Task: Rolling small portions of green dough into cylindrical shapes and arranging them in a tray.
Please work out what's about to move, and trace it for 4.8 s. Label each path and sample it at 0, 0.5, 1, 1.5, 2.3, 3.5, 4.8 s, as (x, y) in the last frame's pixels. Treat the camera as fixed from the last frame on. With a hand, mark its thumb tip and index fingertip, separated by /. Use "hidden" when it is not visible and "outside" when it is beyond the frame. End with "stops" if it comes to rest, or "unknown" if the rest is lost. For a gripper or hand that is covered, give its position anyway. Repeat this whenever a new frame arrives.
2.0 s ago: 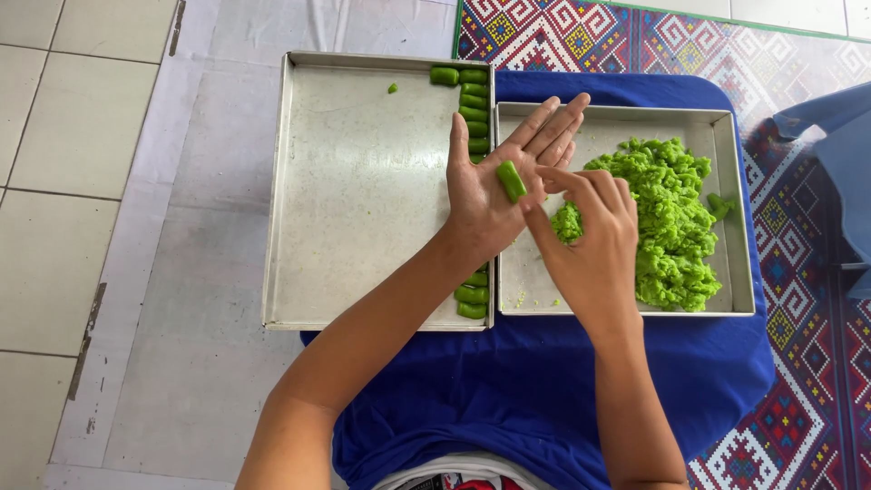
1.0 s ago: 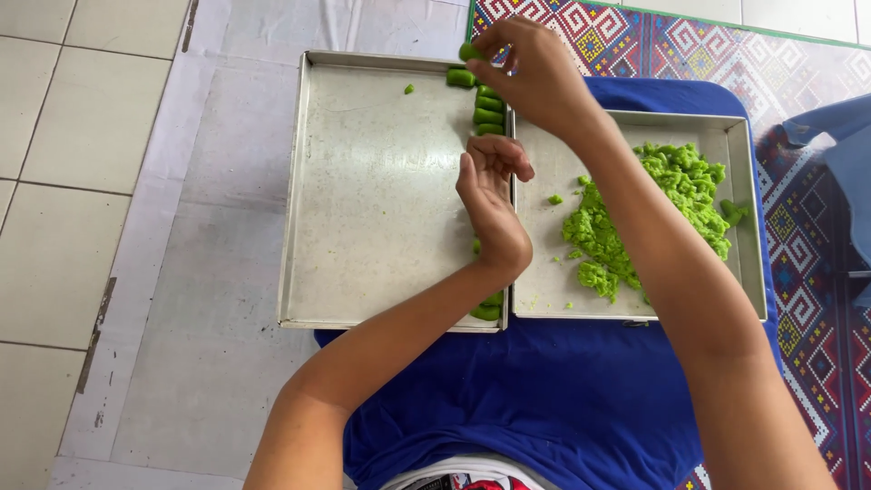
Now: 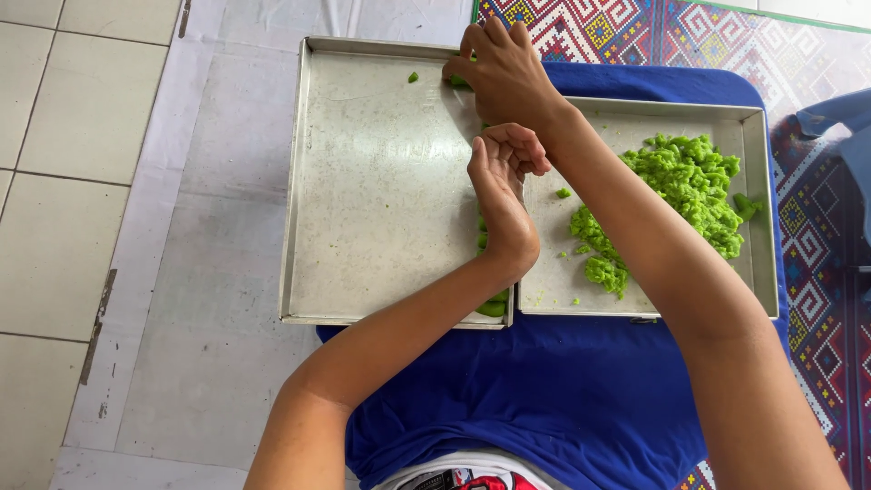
left hand: (475, 142)/(528, 141) (476, 143)/(527, 141) (483, 144)/(533, 143) (480, 148)/(529, 148) (479, 141)/(525, 140) (509, 119)/(549, 116) (502, 123)/(543, 126)
right hand: (471, 76)/(447, 71) (578, 62)/(531, 34) (645, 221)/(654, 179) (689, 240)/(687, 208) (661, 230)/(651, 211) (660, 157)/(651, 131) (572, 221)/(559, 205)

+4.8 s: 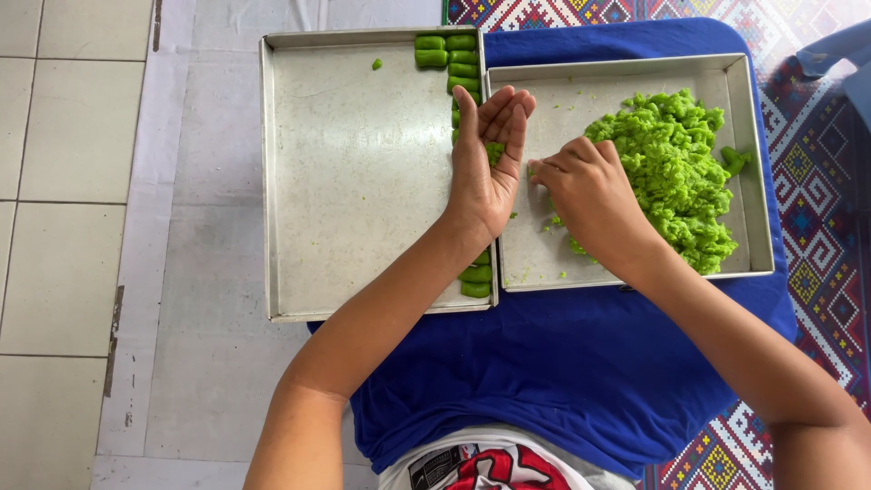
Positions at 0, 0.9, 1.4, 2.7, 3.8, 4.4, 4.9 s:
small portion of green dough: (494, 152) (495, 154) (492, 154) (491, 160) (492, 170) (501, 163) (505, 163)
left hand: (460, 97)/(506, 94) (457, 99)/(506, 97) (456, 98)/(502, 96) (460, 103)/(503, 104) (471, 114)/(531, 98) (490, 110)/(531, 95) (481, 110)/(532, 90)
right hand: (549, 190)/(534, 175) (517, 237)/(506, 223) (536, 220)/(516, 208) (568, 201)/(560, 205) (531, 181)/(501, 154) (508, 168)/(499, 151) (519, 170)/(508, 125)

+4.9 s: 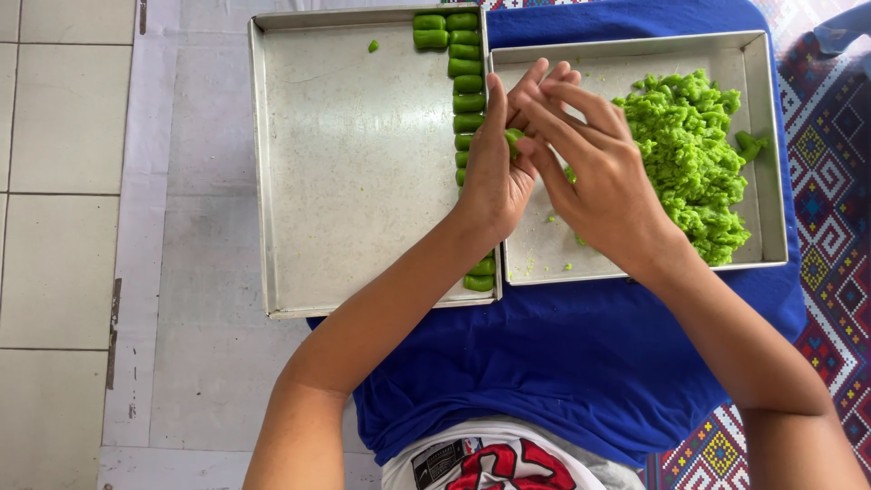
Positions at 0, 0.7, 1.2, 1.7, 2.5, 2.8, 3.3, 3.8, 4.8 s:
small portion of green dough: (514, 142) hidden hidden hidden hidden hidden (545, 131) hidden hidden
left hand: (489, 82)/(545, 59) (489, 81)/(551, 55) (482, 61)/(544, 28) (479, 61)/(558, 29) (494, 69)/(560, 34) (486, 91)/(573, 49) (514, 73)/(579, 46) (460, 215)/(515, 46) (481, 58)/(539, 26)
right hand: (530, 150)/(519, 100) (481, 199)/(500, 47) (488, 225)/(483, 84) (481, 226)/(471, 95) (479, 190)/(517, 26) (464, 217)/(471, 43) (522, 153)/outside (517, 153)/outside (495, 122)/outside

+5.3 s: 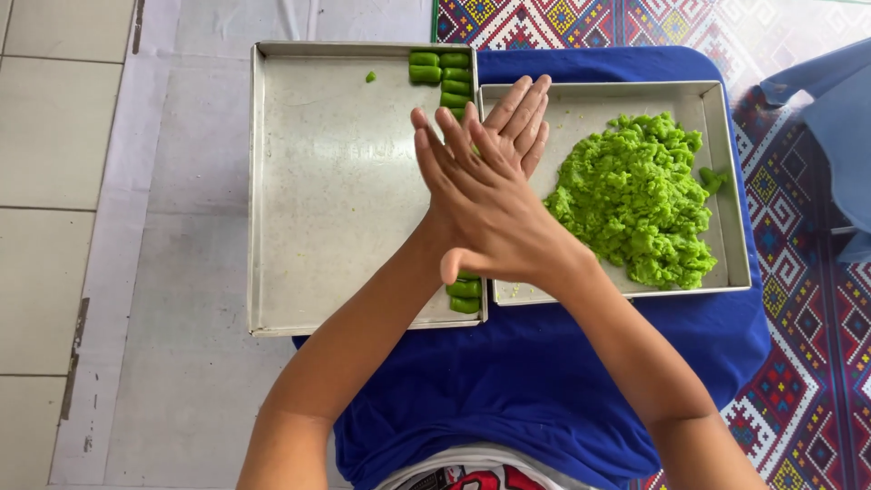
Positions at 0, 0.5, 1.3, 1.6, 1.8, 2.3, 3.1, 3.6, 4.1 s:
left hand: (434, 119)/(523, 83) (475, 112)/(524, 82) (458, 112)/(544, 120) (457, 114)/(545, 120) (454, 115)/(551, 122) (450, 112)/(549, 122) (455, 111)/(553, 119) (435, 114)/(535, 95) (436, 117)/(530, 98)
right hand: (438, 281)/(417, 138) (485, 174)/(518, 66) (517, 217)/(488, 154) (521, 207)/(486, 162) (530, 195)/(490, 166) (525, 200)/(504, 170) (527, 205)/(497, 177) (467, 284)/(472, 173) (475, 298)/(462, 199)

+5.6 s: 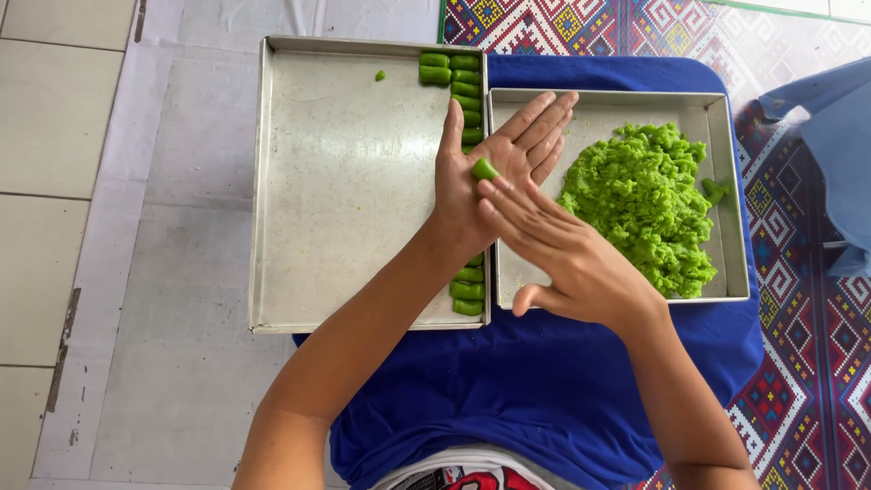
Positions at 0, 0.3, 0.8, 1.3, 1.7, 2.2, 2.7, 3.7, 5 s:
small portion of green dough: (487, 173) (500, 174) (514, 187) (515, 187) (509, 180) (505, 177) (507, 180) (505, 182) (428, 77)
left hand: (455, 104)/(550, 92) (458, 98)/(560, 93) (482, 106)/(577, 126) (475, 104)/(565, 137) (468, 107)/(559, 122) (445, 106)/(553, 81) (455, 94)/(564, 84) (456, 105)/(561, 95) (428, 138)/(459, 145)
right hand: (506, 316)/(482, 203) (514, 223)/(522, 143) (531, 217)/(504, 164) (531, 217)/(508, 164) (525, 219)/(512, 132) (498, 200)/(513, 156) (502, 221)/(504, 147) (510, 223)/(515, 144) (426, 82)/(420, 62)

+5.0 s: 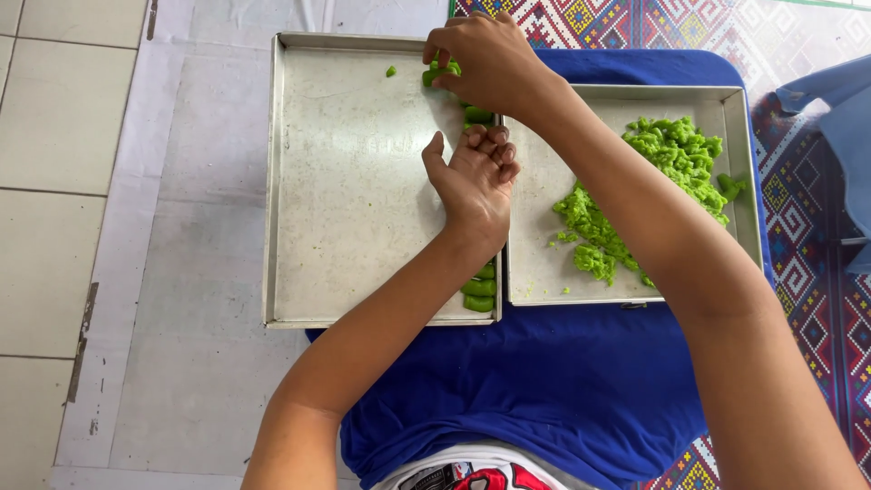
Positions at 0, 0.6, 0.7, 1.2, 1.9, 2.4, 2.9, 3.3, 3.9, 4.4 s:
left hand: (440, 136)/(471, 142) (443, 133)/(480, 134) (442, 134)/(480, 134) (443, 134)/(484, 129) (442, 135)/(483, 134) (447, 134)/(487, 133) stops
right hand: (437, 78)/(432, 58) (465, 88)/(423, 81) (471, 86)/(426, 82) (511, 69)/(445, 58) (633, 195)/(623, 171) (641, 202)/(643, 180) (665, 188)/(654, 172) (695, 188)/(705, 173) (695, 212)/(699, 191) (677, 221)/(697, 197)

